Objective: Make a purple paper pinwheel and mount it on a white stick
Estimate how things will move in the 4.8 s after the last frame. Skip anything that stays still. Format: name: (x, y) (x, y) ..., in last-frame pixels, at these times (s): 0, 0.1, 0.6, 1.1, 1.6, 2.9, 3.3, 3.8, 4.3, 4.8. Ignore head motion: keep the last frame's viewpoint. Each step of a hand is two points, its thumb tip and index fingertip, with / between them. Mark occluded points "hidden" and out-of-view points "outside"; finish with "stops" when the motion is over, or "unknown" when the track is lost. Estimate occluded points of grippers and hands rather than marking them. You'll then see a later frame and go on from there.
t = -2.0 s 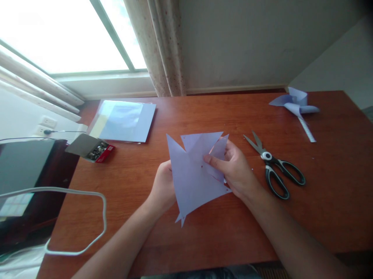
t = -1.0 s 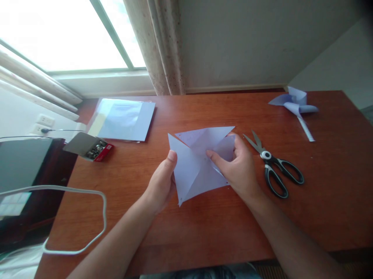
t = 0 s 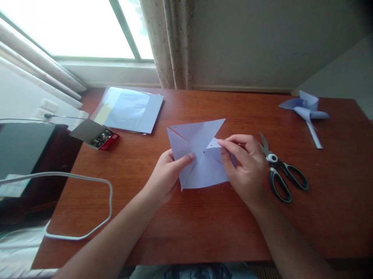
purple paper pinwheel on a white stick: (202, 153) (201, 153) (200, 153) (200, 153) (201, 154) (196, 154) (187, 147) (183, 146) (183, 146) (188, 149)
left hand: (200, 154)/(198, 153) (199, 153)/(198, 153) (199, 153)/(198, 150) (198, 154)/(197, 151) (199, 154)/(199, 153) (199, 155)/(195, 149) (186, 144)/(184, 141) (184, 142)/(180, 140) (185, 143)/(181, 140) (191, 150)/(186, 151)
right hand: (225, 148)/(217, 142) (220, 151)/(210, 146) (213, 154)/(208, 148) (230, 150)/(216, 141) (222, 152)/(216, 153) (211, 160)/(207, 154) (219, 157)/(220, 153) (228, 161)/(224, 155) (211, 171)/(206, 162) (210, 169)/(206, 175)

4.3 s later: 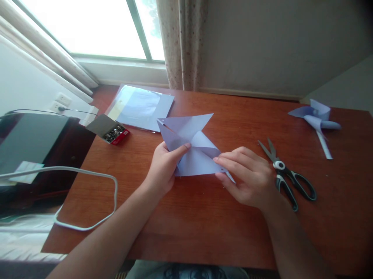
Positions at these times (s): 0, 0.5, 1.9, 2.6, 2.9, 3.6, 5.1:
purple paper pinwheel on a white stick: (192, 146) (197, 149) (209, 156) (199, 150) (195, 148) (197, 149) (209, 156)
left hand: (194, 143)/(190, 140) (199, 150)/(194, 151) (213, 161)/(211, 159) (202, 151)/(198, 148) (200, 148)/(196, 145) (204, 152)/(199, 147) (214, 158)/(211, 153)
right hand: (219, 172)/(214, 162) (218, 170)/(214, 175) (218, 159)/(216, 162) (203, 189)/(200, 187) (190, 182)/(191, 172) (205, 171)/(202, 169) (219, 158)/(216, 161)

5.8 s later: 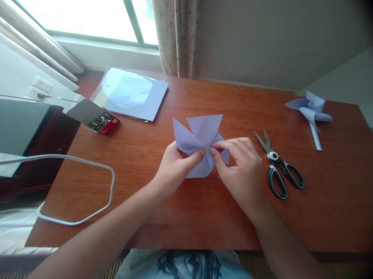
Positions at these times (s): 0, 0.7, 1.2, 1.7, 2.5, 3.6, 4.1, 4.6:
purple paper pinwheel on a white stick: (204, 147) (207, 152) (210, 156) (205, 154) (205, 152) (206, 148) (209, 152) (212, 154)
left hand: (210, 151)/(206, 144) (208, 159)/(208, 156) (204, 161)/(203, 164) (206, 157)/(205, 154) (209, 154)/(205, 150) (207, 150)/(199, 145) (211, 154)/(204, 150) (213, 156)/(207, 152)
right hand: (215, 148)/(214, 151) (219, 151)/(217, 142) (223, 154)/(216, 149) (213, 152)/(211, 152) (213, 151)/(210, 152) (220, 143)/(215, 146) (213, 159)/(211, 153) (212, 163)/(213, 157)

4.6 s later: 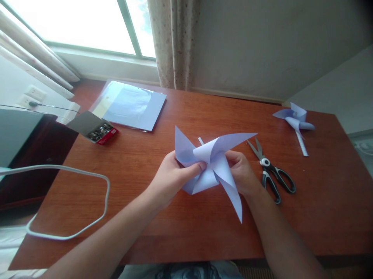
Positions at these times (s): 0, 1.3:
purple paper pinwheel on a white stick: (209, 163) (214, 169)
left hand: (210, 165)/(204, 161) (214, 171)/(210, 165)

